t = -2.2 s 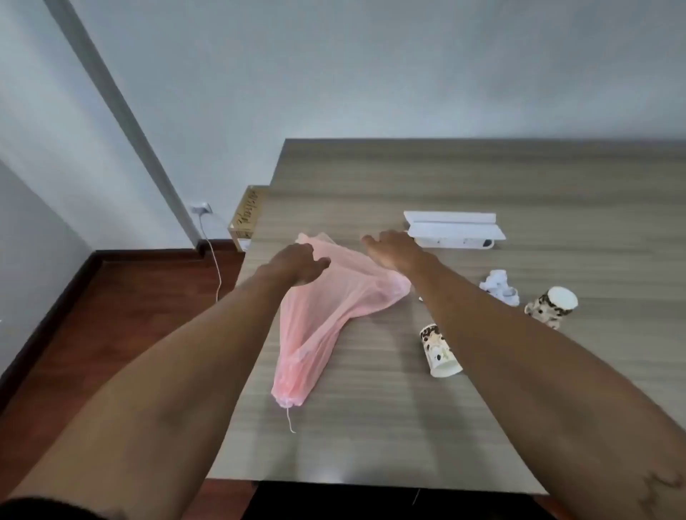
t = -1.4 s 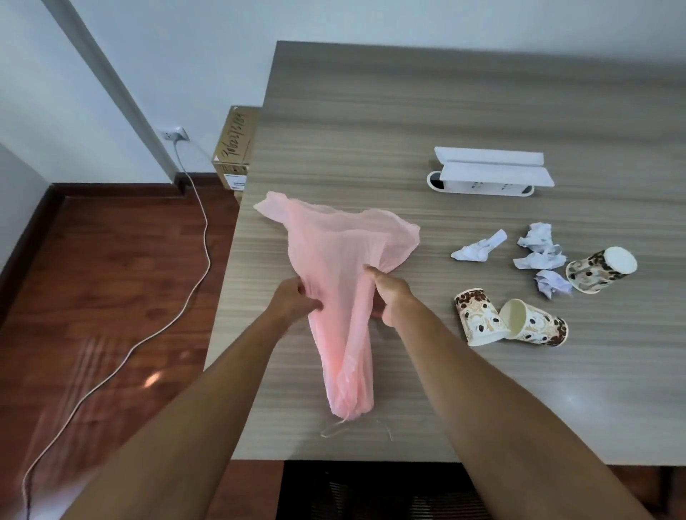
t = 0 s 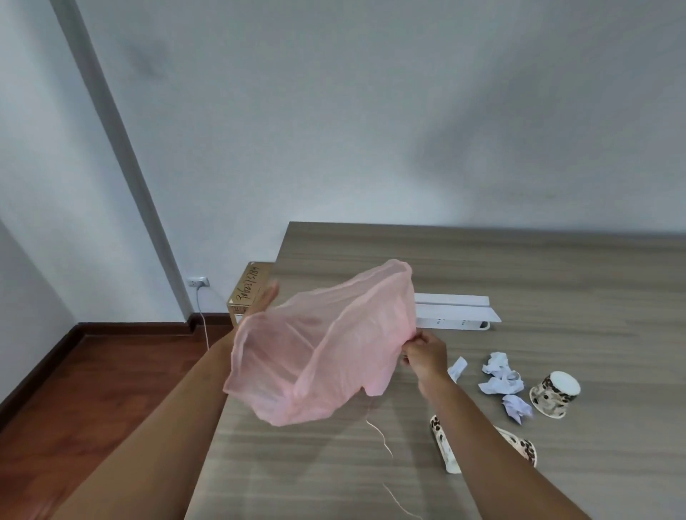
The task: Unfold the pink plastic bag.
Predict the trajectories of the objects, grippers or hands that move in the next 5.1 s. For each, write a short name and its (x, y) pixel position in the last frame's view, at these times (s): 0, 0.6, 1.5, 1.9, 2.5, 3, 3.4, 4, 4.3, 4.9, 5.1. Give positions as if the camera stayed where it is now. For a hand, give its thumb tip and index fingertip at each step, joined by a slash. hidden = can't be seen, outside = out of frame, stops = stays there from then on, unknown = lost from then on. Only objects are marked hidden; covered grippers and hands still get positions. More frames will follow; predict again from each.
pink plastic bag: (327, 345) (345, 361) (335, 342) (344, 355) (363, 424) (351, 384) (339, 371) (332, 374) (339, 356) (349, 360) (345, 372)
left hand: (284, 286)/(298, 305) (339, 315)/(342, 328) (287, 310)/(285, 313) (254, 329)/(271, 330) (381, 373)/(366, 349) (322, 290)/(322, 294) (273, 287)/(276, 292) (237, 299)/(242, 297) (246, 304)/(247, 306) (248, 314)/(247, 313) (255, 317)/(254, 315)
right hand: (410, 354)/(402, 345) (368, 323)/(374, 316) (401, 294)/(388, 307) (420, 325)/(407, 324) (396, 321)/(387, 329) (398, 371)/(411, 346) (420, 346)/(408, 339) (417, 391)/(422, 395) (424, 359)/(418, 348) (437, 353)/(430, 355) (394, 360)/(400, 372)

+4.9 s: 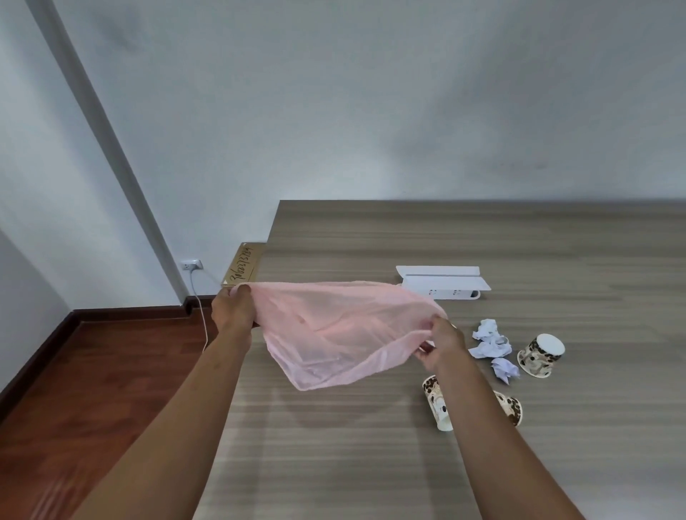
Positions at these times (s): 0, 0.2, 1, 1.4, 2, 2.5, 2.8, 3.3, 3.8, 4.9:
pink plastic bag: (341, 328) (337, 339) (348, 318) (334, 332) (334, 334) (350, 339) (356, 354) (325, 395) (355, 391) (392, 380)
left hand: (240, 288)/(239, 288) (248, 291)/(247, 289) (242, 295)/(242, 292) (227, 301)/(227, 303) (225, 299)/(223, 303) (230, 300)/(229, 304) (245, 290)/(249, 296) (288, 281)/(286, 284) (285, 326)/(282, 315) (321, 301)/(325, 301)
right hand: (426, 318)/(420, 321) (385, 326)/(392, 338) (415, 324)/(398, 317) (435, 319)/(430, 317) (434, 321)/(425, 318) (447, 318)/(436, 317) (444, 291)/(441, 297) (358, 349)/(355, 347) (425, 310)/(418, 305) (420, 345)/(429, 327)

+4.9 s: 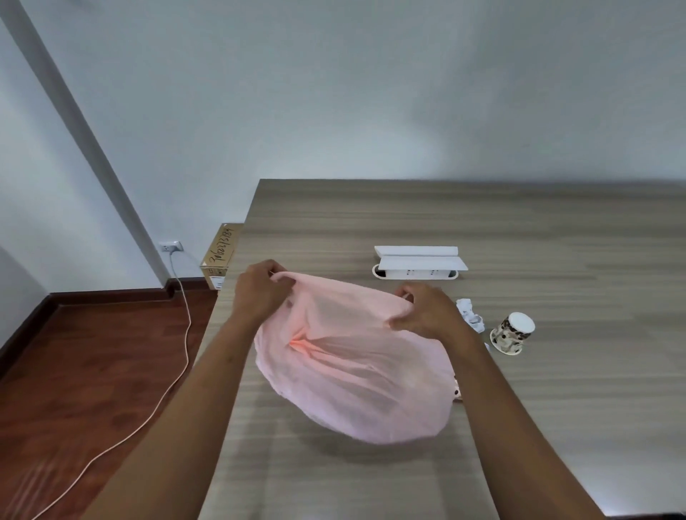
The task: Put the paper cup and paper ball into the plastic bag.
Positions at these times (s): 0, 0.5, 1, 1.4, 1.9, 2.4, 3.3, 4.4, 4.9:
pink plastic bag: (356, 359) (367, 375) (374, 399) (355, 414) (351, 428) (350, 413) (375, 400) (364, 383) (403, 316)
patterned paper cup: (457, 389) (457, 389) (466, 380) (467, 362) (369, 422) (368, 403) (365, 367) (365, 367) (409, 339)
patterned paper cup: (415, 381) (415, 381) (415, 381) (415, 381) (415, 381) (430, 363) (381, 409) (346, 384) (425, 339)
left hand: (285, 281)/(288, 281) (298, 305)/(299, 301) (300, 338)/(299, 335) (280, 352)/(272, 347) (309, 356)/(305, 348) (315, 345)/(313, 338) (351, 332)/(345, 322) (329, 305)/(327, 306) (295, 297)/(293, 304)
right hand: (385, 324)/(395, 306) (423, 305)/(424, 302) (468, 401)/(462, 369) (453, 374)/(461, 356) (355, 418)/(382, 430) (415, 369)/(421, 373) (393, 391)/(403, 399) (409, 396)/(407, 397) (468, 282)/(468, 291)

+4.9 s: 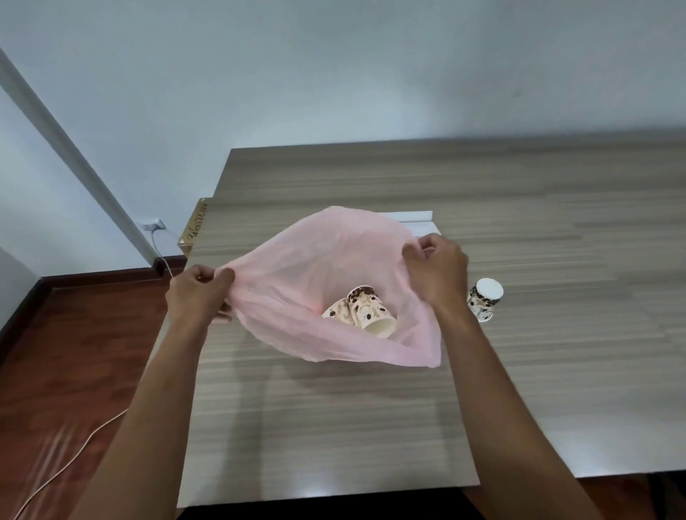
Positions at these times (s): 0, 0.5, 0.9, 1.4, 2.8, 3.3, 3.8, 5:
pink plastic bag: (341, 289) (329, 318) (323, 346) (326, 344) (312, 361) (308, 353) (326, 350) (335, 333)
patterned paper cup: (341, 314) (324, 335) (321, 333) (320, 341) hidden (324, 331) stops
patterned paper cup: (371, 312) (351, 343) (352, 347) (333, 371) (317, 369) stops
crumpled paper ball: (444, 316) (444, 316) (444, 316) hidden (319, 367) (341, 316) hidden (338, 309)
left hand: (226, 274)/(224, 281) (225, 294)/(218, 302) (282, 339)/(257, 257) (257, 271)/(254, 269) (285, 280)/(298, 277) (271, 271)/(282, 265) (280, 272)/(290, 266) (284, 259)/(294, 256)
right hand: (411, 250)/(411, 260) (396, 259)/(401, 274) (368, 272)/(369, 284) (362, 274)/(372, 270) (332, 374)/(322, 371) (349, 322)/(343, 321) (294, 349)/(296, 316) (381, 313)/(387, 323)

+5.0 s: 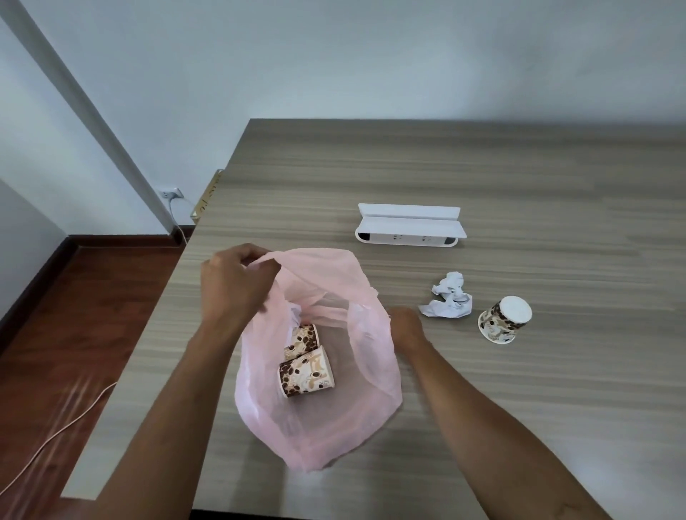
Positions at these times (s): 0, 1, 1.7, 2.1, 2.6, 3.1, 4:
pink plastic bag: (318, 356) (313, 375) (349, 353) (368, 336) (359, 348) (350, 353) (361, 349)
elongated crumpled paper: hidden (306, 316) (351, 313) stops
crumpled paper ball: (446, 308) (446, 308) (433, 306) (426, 312) (423, 333) (390, 314) (349, 312)
left hand: (268, 263)/(279, 260) (277, 271)/(288, 270) (325, 244)/(335, 242) (315, 239)/(326, 239) (300, 253)/(312, 253) (299, 258)/(309, 259) (322, 255)/(330, 250)
right hand: (385, 322)/(390, 335) (283, 367)/(317, 330) (433, 305)/(434, 294) (435, 324)/(432, 302) (440, 352)/(434, 346) (397, 324)/(419, 319) (394, 302)/(397, 312)

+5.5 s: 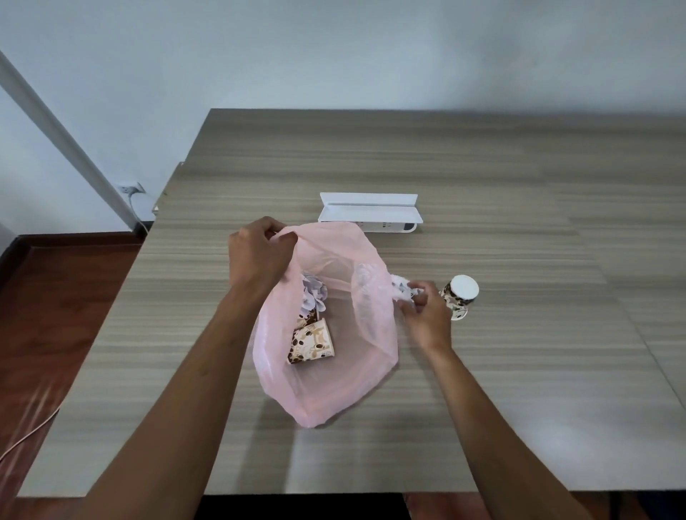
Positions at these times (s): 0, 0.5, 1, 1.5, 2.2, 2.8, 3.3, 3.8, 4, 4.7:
pink plastic bag: (325, 324) (297, 342) (307, 329) (318, 334) (368, 321) (354, 321) (342, 326) (338, 318) (338, 316) (353, 278)
patterned paper cup: (311, 342) (311, 342) (311, 342) (311, 342) (311, 342) (311, 342) (311, 342) (311, 342) (311, 342) (391, 330)
patterned paper cup: (459, 296) (459, 296) (459, 296) (459, 296) (458, 295) (451, 295) (376, 292) (330, 272) (330, 272) (337, 285)
crumpled paper ball: (307, 300) (307, 300) (307, 300) (307, 300) (307, 300) (307, 300) (307, 300) (307, 300) (307, 300) (369, 296)
crumpled paper ball: (404, 289) (308, 345) (370, 294) (340, 299) (371, 307) (371, 307) (371, 307) (371, 307) (371, 307) (389, 269)
left hand: (284, 236)/(291, 234) (260, 250)/(283, 244) (264, 246)/(275, 247) (284, 248)/(294, 247) (354, 222)/(354, 215) (307, 245)/(309, 237) (300, 233)/(307, 227) (294, 231)/(302, 225) (286, 227)/(296, 222) (233, 233)/(232, 253)
right hand: (403, 303)/(408, 287) (314, 366)/(308, 336) (366, 312)/(370, 292) (328, 318)/(334, 303) (455, 294)/(466, 274) (446, 295)/(474, 287) (386, 298)/(414, 265) (357, 321)/(370, 304) (399, 346)/(442, 323) (454, 222)/(454, 242)

